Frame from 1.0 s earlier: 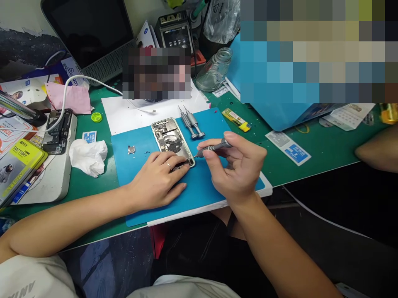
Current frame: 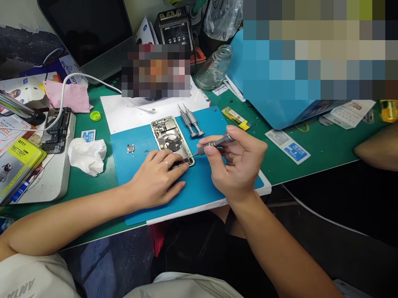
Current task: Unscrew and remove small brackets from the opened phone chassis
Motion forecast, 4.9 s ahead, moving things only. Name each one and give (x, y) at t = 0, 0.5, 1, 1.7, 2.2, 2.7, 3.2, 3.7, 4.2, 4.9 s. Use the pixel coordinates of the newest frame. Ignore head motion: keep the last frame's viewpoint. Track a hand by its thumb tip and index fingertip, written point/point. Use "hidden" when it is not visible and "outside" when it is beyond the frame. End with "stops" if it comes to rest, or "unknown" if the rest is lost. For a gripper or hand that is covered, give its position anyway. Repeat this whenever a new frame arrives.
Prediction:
gray precision screwdriver: (213, 145) (206, 147) (206, 148) (205, 148) (206, 146) (208, 146) (207, 147) (208, 146) (206, 147) (211, 143)
right hand: (203, 151)/(225, 130) (193, 154)/(215, 136) (195, 154)/(211, 142) (195, 154)/(212, 139) (198, 154)/(213, 136) (197, 153)/(216, 133) (197, 154)/(214, 136) (199, 153)/(216, 137) (196, 154)/(215, 135) (199, 151)/(225, 125)

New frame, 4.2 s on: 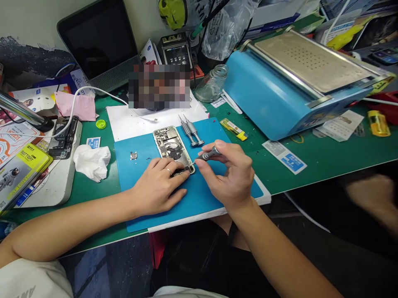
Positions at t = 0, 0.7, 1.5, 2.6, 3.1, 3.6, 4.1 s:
gray precision screwdriver: (208, 155) (213, 151) (208, 158) (203, 159) (204, 160) stops
left hand: (187, 190)/(190, 173) (187, 190)/(191, 173) (178, 182)/(184, 174) (176, 180)/(188, 171) (174, 179)/(188, 166) (176, 178)/(189, 165) (177, 178)/(188, 167)
right hand: (198, 161)/(216, 144) (201, 158)/(225, 135) (196, 166)/(218, 144) (195, 168)/(212, 150) (195, 169)/(215, 149) (196, 169)/(216, 150) (198, 171)/(215, 154)

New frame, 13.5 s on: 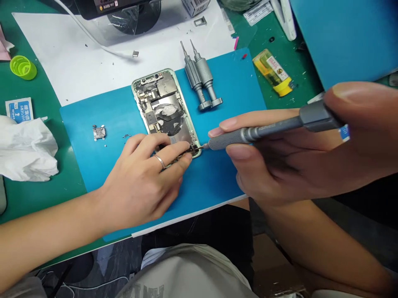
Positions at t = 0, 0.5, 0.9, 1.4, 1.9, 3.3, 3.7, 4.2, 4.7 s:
gray precision screwdriver: (264, 132) (293, 118) (255, 122) (257, 129) (257, 131) (252, 124) (256, 121) (260, 119) (267, 117)
left hand: (179, 176)/(193, 159) (175, 175)/(185, 157) (178, 169)/(179, 154) (179, 167)/(177, 163) (178, 166)/(176, 166) (178, 168)/(180, 151) (176, 170)/(188, 157) (179, 175)/(191, 152) (182, 179)/(187, 147)

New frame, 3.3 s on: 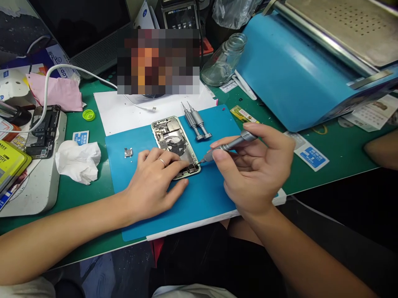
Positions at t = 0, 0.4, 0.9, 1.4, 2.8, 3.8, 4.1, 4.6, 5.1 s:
gray precision screwdriver: (228, 147) (228, 145) (232, 144) (234, 143) (221, 142) (227, 147) (228, 150) (229, 152) (232, 153)
left hand: (188, 178)/(189, 167) (186, 180)/(196, 171) (189, 184)/(198, 169) (192, 187)/(194, 165) (188, 185)/(189, 163) (189, 176)/(185, 170) (187, 174)/(183, 177) stops
right hand: (211, 154)/(244, 126) (212, 151)/(249, 122) (215, 151)/(255, 120) (218, 149)/(260, 119) (208, 149)/(236, 119) (214, 155)/(252, 123) (212, 158)/(256, 126) (211, 161)/(261, 129) (212, 161)/(264, 130)

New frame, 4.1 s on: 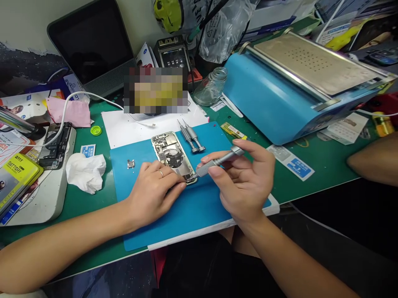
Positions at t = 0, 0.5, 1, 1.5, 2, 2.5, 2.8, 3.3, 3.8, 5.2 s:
gray precision screwdriver: (218, 162) (218, 165) (221, 165) (220, 166) (224, 165) (223, 166) (223, 166) (238, 161) (230, 165) (205, 179)
left hand: (185, 184)/(182, 187) (187, 186)/(183, 187) (187, 186)/(184, 188) (187, 185)/(183, 189) (190, 189)/(184, 187) (187, 186)/(185, 188) (188, 187)/(185, 188) (187, 194)/(187, 177) (189, 197)/(186, 179) (184, 197)/(183, 182)
right hand: (206, 169)/(235, 144) (205, 173)/(239, 146) (206, 172)/(241, 147) (205, 174)/(242, 149) (208, 173)/(248, 148) (209, 173)/(247, 148) (208, 174)/(245, 148) (223, 166)/(261, 143) (210, 172)/(252, 151) (196, 185)/(213, 176)

